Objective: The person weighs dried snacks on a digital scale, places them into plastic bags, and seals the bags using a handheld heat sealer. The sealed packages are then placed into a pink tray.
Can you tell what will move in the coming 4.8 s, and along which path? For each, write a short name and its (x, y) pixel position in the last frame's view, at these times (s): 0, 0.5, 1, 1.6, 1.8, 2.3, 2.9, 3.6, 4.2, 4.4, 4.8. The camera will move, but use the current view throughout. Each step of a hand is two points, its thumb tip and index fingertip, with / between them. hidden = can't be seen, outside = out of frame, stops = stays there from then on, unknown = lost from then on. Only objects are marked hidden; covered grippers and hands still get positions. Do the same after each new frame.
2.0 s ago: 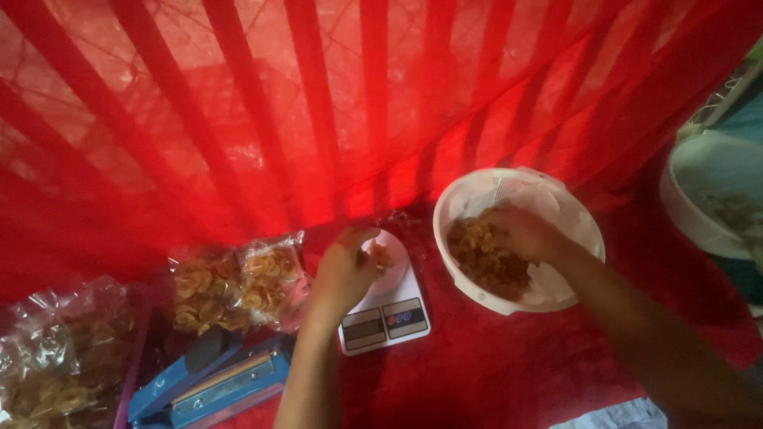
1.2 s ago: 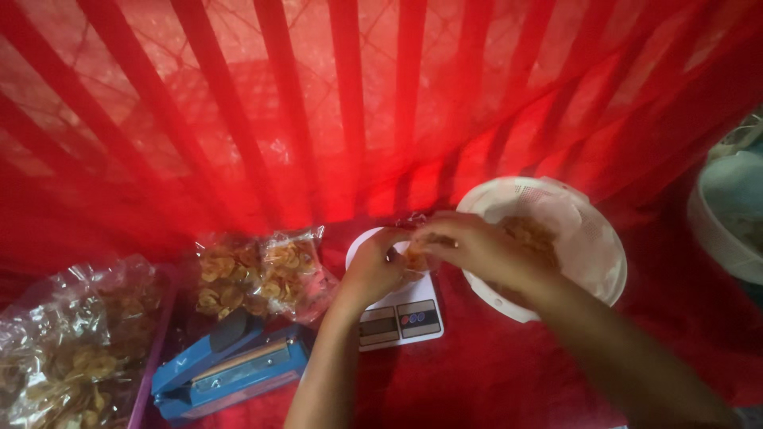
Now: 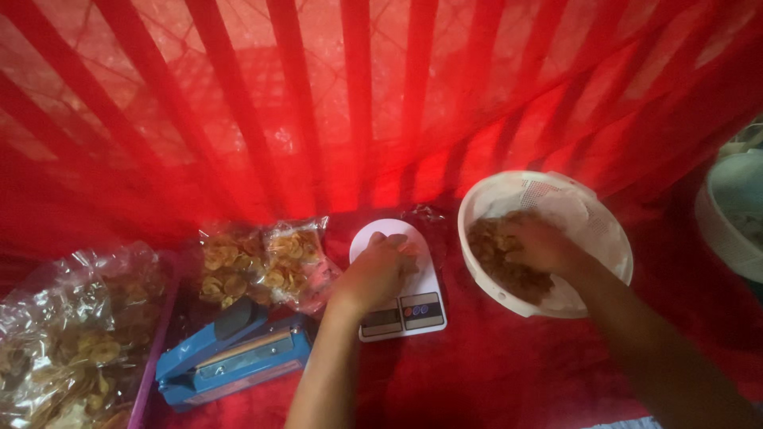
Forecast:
small clear plastic bag of chips: (405, 254) (403, 256) (403, 258) (401, 262) (398, 261) (399, 259) (403, 260) (403, 268) (398, 268) (400, 261) (371, 223)
dried banana chip: hidden hidden hidden (402, 251) (440, 255) hidden hidden hidden hidden hidden hidden
left hand: (407, 275)/(418, 268) (396, 272)/(406, 275) (386, 274)/(402, 267) (386, 274)/(399, 274) (394, 260)/(399, 261) (393, 267)/(404, 270) (372, 266)/(372, 261) (383, 270)/(374, 269) (385, 265)/(368, 266) (384, 260)/(376, 258) (354, 216)/(328, 175)
right hand: (506, 259)/(493, 227) (520, 258)/(509, 233) (434, 276)/(424, 269) (402, 273)/(401, 258) (455, 263)/(447, 257) (488, 231)/(491, 229) (428, 258)/(427, 254) (426, 263)/(437, 261) (429, 253)/(441, 256) (430, 248)/(430, 243) (403, 205)/(406, 165)

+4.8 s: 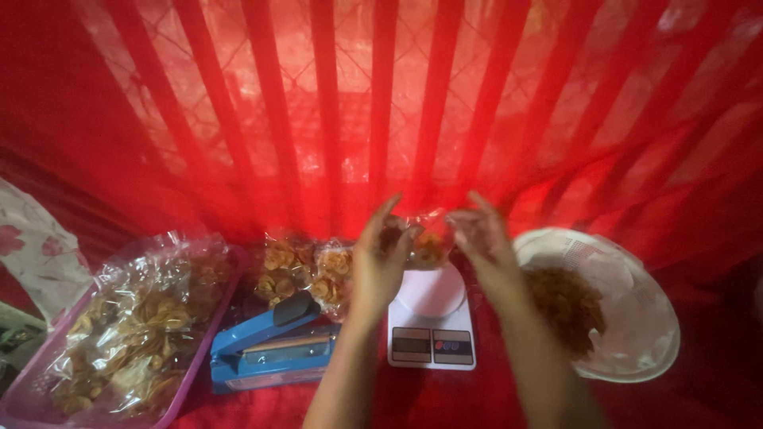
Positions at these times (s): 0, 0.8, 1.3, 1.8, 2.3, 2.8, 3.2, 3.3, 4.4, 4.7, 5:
small clear plastic bag of chips: (426, 243) (448, 243) (449, 255) (441, 264) (448, 256) (452, 251) (459, 254) (458, 255) (404, 270) (325, 292) (286, 338)
left hand: (413, 234)/(399, 196) (426, 231)/(438, 240) (423, 226)/(436, 243) (419, 226)/(431, 241) (424, 229)/(436, 238) (417, 225)/(432, 230) (430, 231)/(438, 228) (431, 231)/(439, 229) (361, 306)/(353, 288) (305, 375)/(300, 350) (273, 382)/(273, 358)
right hand: (457, 234)/(466, 200) (482, 235)/(465, 233) (476, 238)/(465, 234) (456, 254)/(450, 249) (474, 237)/(468, 234) (479, 233)/(468, 231) (482, 233)/(473, 232) (483, 232)/(473, 234) (412, 243)/(402, 241) (317, 310)/(303, 300) (296, 362)/(276, 361)

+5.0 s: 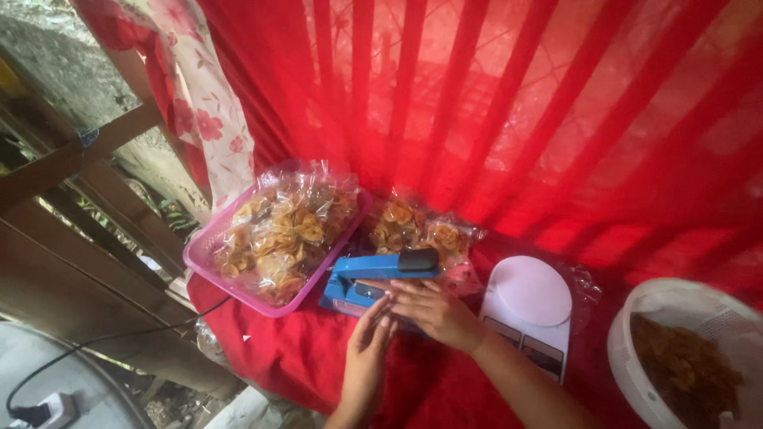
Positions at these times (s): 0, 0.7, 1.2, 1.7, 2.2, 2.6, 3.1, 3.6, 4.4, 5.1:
small clear plastic bag of chips: (405, 287) (408, 290) (393, 294) (391, 295) (388, 295) (382, 293) stops
left hand: (385, 320)/(386, 299) (385, 312)/(382, 295) (382, 316)/(378, 297) (378, 312)/(372, 295) (383, 309)/(366, 291) (384, 311)/(360, 289) (382, 311)/(353, 289) stops
right hand: (409, 312)/(393, 304) (419, 316)/(397, 308) (409, 320)/(398, 282) (403, 322)/(389, 284) (397, 325)/(386, 283) (386, 312)/(366, 280) (378, 309)/(359, 282) (380, 299)/(359, 278) (388, 293)/(373, 270) (407, 313)/(387, 287)

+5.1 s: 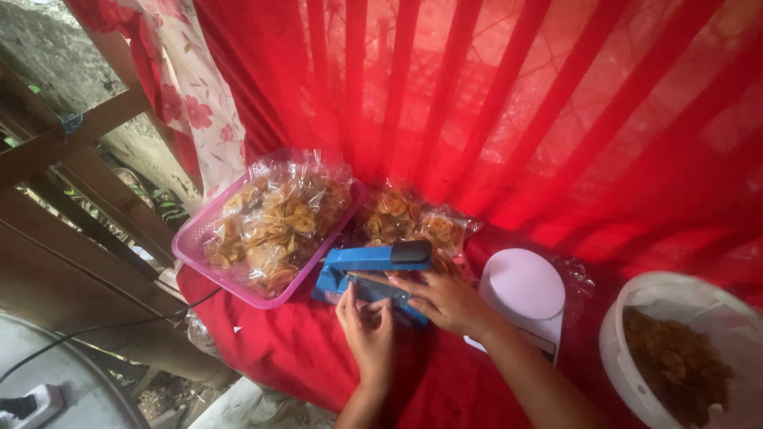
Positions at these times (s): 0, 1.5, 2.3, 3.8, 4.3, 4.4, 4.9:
small clear plastic bag of chips: (379, 284) (377, 284) (378, 283) (385, 256) stops
left hand: (387, 304)/(352, 282) (388, 304)/(355, 281) (390, 306)/(352, 281) (391, 305)/(351, 280) (381, 298)/(382, 295) (382, 295)/(388, 300) (381, 293)/(388, 304)
right hand: (410, 305)/(390, 279) (381, 285)/(362, 267) (399, 286)/(383, 262) (424, 290)/(414, 269) (428, 291)/(417, 272) stops

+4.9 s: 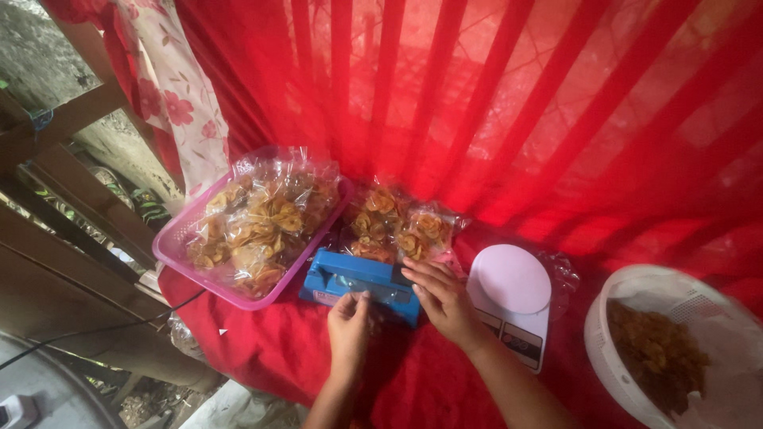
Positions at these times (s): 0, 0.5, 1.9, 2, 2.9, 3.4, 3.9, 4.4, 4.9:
small clear plastic bag of chips: (371, 255) (373, 254) (369, 273) (369, 274) (369, 278) (370, 260) stops
right hand: (413, 286)/(404, 270) (414, 288)/(404, 268) (408, 288)/(391, 267) (410, 283)/(392, 263) (405, 280)/(387, 260) (406, 293)/(394, 274) (407, 292)/(397, 273) stops

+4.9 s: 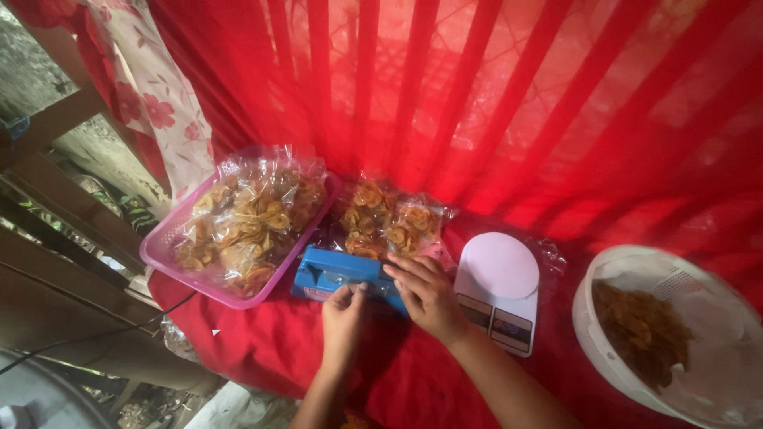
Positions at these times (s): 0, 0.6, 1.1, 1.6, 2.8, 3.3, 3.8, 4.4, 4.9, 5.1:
small clear plastic bag of chips: (362, 251) (368, 274) (470, 271) (498, 278) (491, 279) (493, 278) (416, 251) (368, 276) (360, 278) (360, 277)
left hand: (362, 285)/(369, 292) (366, 274)/(374, 282) (475, 253)/(483, 254) (496, 267)/(500, 256) (473, 253)/(482, 256) (477, 252)/(479, 260) (386, 300)/(385, 277) (348, 296)/(356, 282) (353, 299)/(355, 285) (356, 297)/(354, 285)
right hand: (398, 281)/(386, 266) (392, 262)/(388, 231) (464, 288)/(464, 260) (499, 271)/(489, 261) (518, 264)/(504, 262) (522, 265)/(508, 262) (413, 250)/(406, 236) (383, 301)/(364, 295) (372, 308)/(358, 279) (380, 295)/(367, 264)

